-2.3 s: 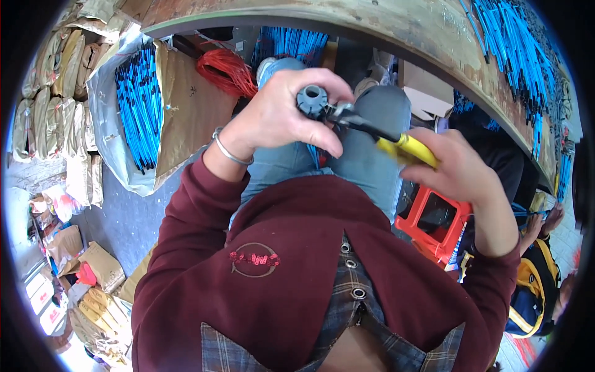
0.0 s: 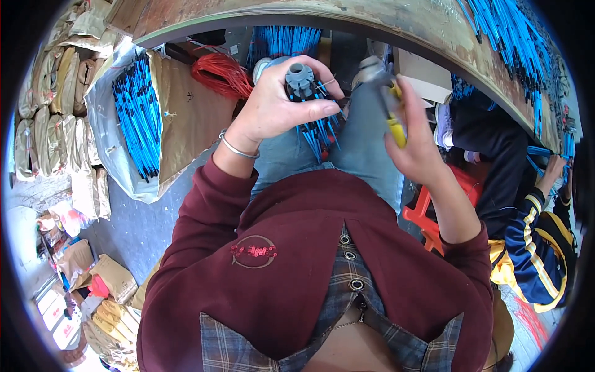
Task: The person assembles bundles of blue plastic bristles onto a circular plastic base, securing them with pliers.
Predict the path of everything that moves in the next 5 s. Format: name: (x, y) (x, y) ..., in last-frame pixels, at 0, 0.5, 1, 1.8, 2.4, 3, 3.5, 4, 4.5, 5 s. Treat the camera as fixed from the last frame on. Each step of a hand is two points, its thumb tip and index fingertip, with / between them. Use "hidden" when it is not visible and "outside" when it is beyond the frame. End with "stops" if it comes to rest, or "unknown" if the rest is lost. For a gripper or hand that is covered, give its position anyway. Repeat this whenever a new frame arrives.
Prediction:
yellow-handled pliers: (387, 104) (374, 104) (399, 157) (371, 102) (377, 117) (372, 119) (371, 129) (374, 130) (422, 11) (448, 56)
bundle of blue plastic ribs with black tips: (314, 123) (312, 136) (329, 121) (317, 130) (316, 139) (317, 134) (313, 146) (316, 141) (287, 108) (336, 82)
left hand: (335, 113)/(333, 80) (338, 121)/(327, 88) (344, 144)/(350, 102) (333, 124)/(329, 91) (330, 129)/(328, 96) (336, 130)/(333, 99) (338, 135)/(330, 108) (329, 137)/(330, 104) (283, 70)/(278, 51) (170, 45)/(193, 45)
right hand: (380, 134)/(381, 95) (399, 112)/(385, 99) (406, 196)/(374, 151) (392, 143)/(383, 101) (398, 145)/(383, 100) (411, 155)/(383, 100) (405, 150)/(378, 115) (401, 161)/(385, 131) (425, 28)/(433, 20) (358, 143)/(361, 75)

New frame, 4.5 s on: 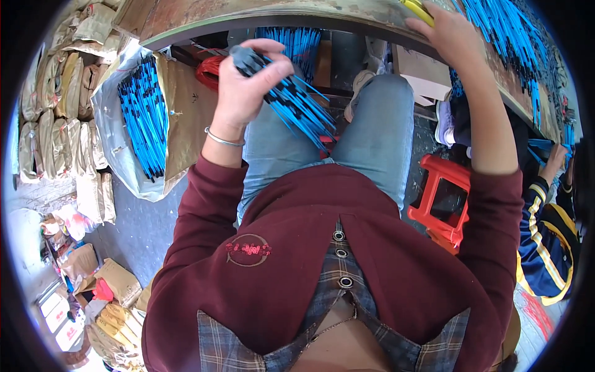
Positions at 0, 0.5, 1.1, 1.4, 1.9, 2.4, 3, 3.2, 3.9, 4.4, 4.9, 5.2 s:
yellow-handled pliers: (415, 7) (441, 47) stops
bundle of blue plastic ribs with black tips: (290, 100) (336, 76) (355, 110) (348, 110) (338, 140) (350, 130) (343, 124) (342, 124) (341, 100) (334, 94) (316, 122) (326, 121)
left hand: (286, 65)/(281, 48) (179, 43)/(202, 43) (297, 99)/(322, 78) (261, 92)/(320, 93) (328, 107)/(329, 122) (333, 127)/(334, 126) (328, 116)/(327, 118) (328, 116)/(326, 118) (321, 79)/(330, 71) (334, 110)/(332, 88) (318, 125)/(323, 109) (329, 130)/(334, 110)
right hand: (419, 23)/(426, 15) (358, 132)/(360, 70) (352, 119)/(358, 98) (347, 116)/(353, 95) (346, 141)/(345, 126) (358, 127)/(367, 109) (353, 120)/(364, 98) (353, 119)/(363, 98) (345, 96)/(358, 83) (332, 121)/(348, 66) (332, 143)/(330, 107) (333, 130)/(333, 131)

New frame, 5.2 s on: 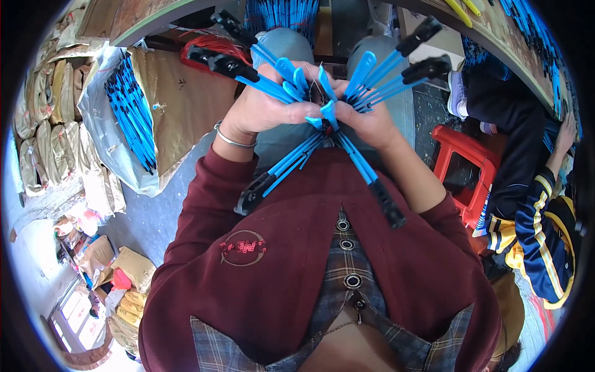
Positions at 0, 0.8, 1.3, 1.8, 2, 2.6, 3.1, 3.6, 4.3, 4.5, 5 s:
bundle of blue plastic ribs with black tips: (319, 100) (329, 97) (328, 79) (344, 77) (344, 73) (338, 64) (294, 109) (300, 115) (306, 96) (306, 98) (308, 87)
gray notched plastic hub: hidden hidden hidden hidden hidden hidden (296, 62) (308, 90) (305, 73) (307, 73) (305, 66)
left hand: (320, 114)/(328, 87) (331, 106)/(335, 84) (329, 75)/(326, 64) (271, 48)/outside unknown
right hand: (328, 110)/(330, 109) (333, 122)/(336, 90) (325, 103)/(334, 93) (339, 93)/(342, 69) (341, 89)/(335, 65) (341, 77)/(345, 63) (314, 125)/(310, 99) (315, 125)/(318, 93) (314, 113)/(322, 77) (315, 110)/(322, 72) (311, 101)/(323, 64)

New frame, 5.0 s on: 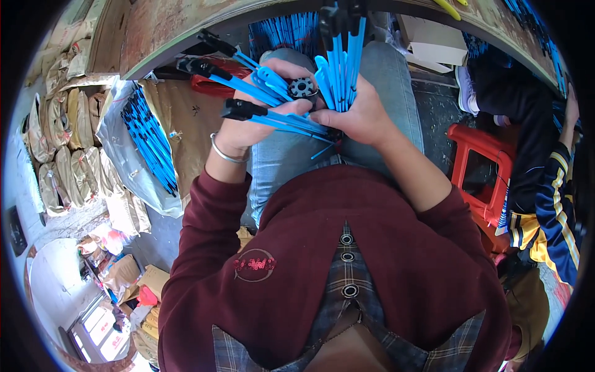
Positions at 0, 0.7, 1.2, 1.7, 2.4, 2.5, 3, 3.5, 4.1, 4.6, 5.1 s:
bundle of blue plastic ribs with black tips: (309, 107) (333, 126) (342, 126) (346, 120) (340, 116) (341, 120) (339, 124) (324, 111) (336, 110) (324, 111) (332, 120)
gray notched plastic hub: (301, 88) (324, 103) (341, 107) (345, 104) (340, 101) (343, 109) (338, 112) (328, 106) (338, 105) (328, 104) (333, 113)
left hand: (306, 113)/(306, 74) (324, 122)/(322, 93) (341, 125)/(341, 94) (339, 119)/(346, 93) (334, 117)/(335, 88) (336, 122)/(339, 94) (330, 107)/(335, 56) (318, 128)/(308, 93) (345, 119)/(323, 94) (341, 117)/(320, 93) (344, 125)/(330, 98)
right hand: (314, 119)/(322, 81) (348, 127)/(342, 117) (355, 124)/(354, 102) (358, 123)/(348, 96) (356, 126)/(336, 91) (357, 129)/(335, 93) (351, 134)/(314, 98) (330, 128)/(322, 85) (338, 122)/(332, 83) (344, 126)/(343, 96) (351, 122)/(345, 100)

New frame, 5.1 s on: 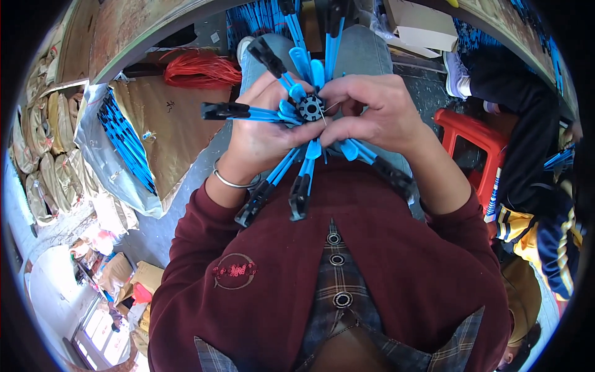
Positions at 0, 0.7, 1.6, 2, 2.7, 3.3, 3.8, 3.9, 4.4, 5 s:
yellow-handled pliers: (453, 3) (453, 3) (453, 3) (453, 3) (453, 3) (457, 0) (392, 101) (399, 99) (403, 95) (383, 91)
bundle of blue plastic ribs with black tips: (310, 116) (310, 120) (309, 105) (318, 88) (316, 103) (265, 92) (304, 107) (307, 104) (319, 96) (301, 86)
gray notched plastic hub: (311, 108) (309, 115) (308, 98) (319, 83) (315, 100) (260, 93) (302, 106) (306, 102) (318, 94) (300, 83)
left hand: (324, 121)/(308, 92) (329, 122)/(313, 100) (331, 111)/(315, 79) (330, 93)/(319, 62) (331, 110)/(323, 85) (289, 114)/(282, 87) (329, 131)/(326, 92) (331, 131)/(329, 90) (338, 125)/(335, 85) (331, 109)/(320, 73)
right hand: (331, 118)/(324, 94) (333, 121)/(321, 97) (340, 111)/(335, 91) (342, 93)/(342, 78) (357, 76)/(364, 79) (436, 6)/outside (397, 101)/(389, 95) (397, 100)/(388, 100) (394, 101)/(384, 100) (390, 98)/(375, 88)

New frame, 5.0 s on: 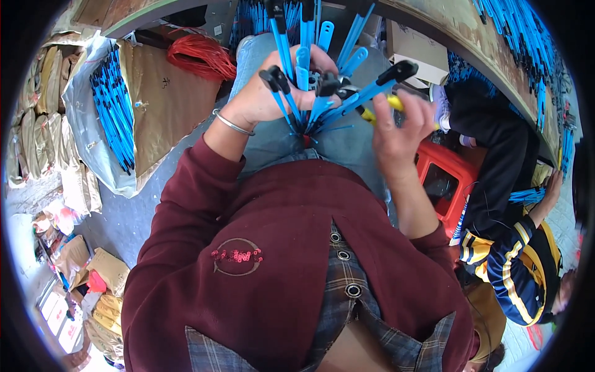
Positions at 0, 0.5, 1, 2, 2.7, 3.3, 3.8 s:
yellow-handled pliers: (379, 104) (371, 95) (363, 108) (366, 115) (369, 128) (367, 142) (395, 78)
bundle of blue plastic ribs with black tips: (314, 82) (310, 77) (308, 85) (312, 98) (321, 112) (314, 123) (305, 59)
gray notched plastic hub: (314, 79) (309, 72) (309, 80) (310, 93) (317, 106) (311, 120) (298, 42)
left hand: (337, 108)/(333, 75) (331, 96)/(326, 66) (327, 109)/(329, 74) (329, 128)/(334, 99) (336, 136)/(339, 105) (331, 146)/(333, 120) (328, 64)/(313, 45)
right hand: (384, 112)/(375, 99) (377, 110)/(366, 87) (384, 124)/(373, 94) (376, 164)/(366, 124) (393, 157)/(381, 105) (381, 158)/(379, 140) (404, 104)/(406, 81)

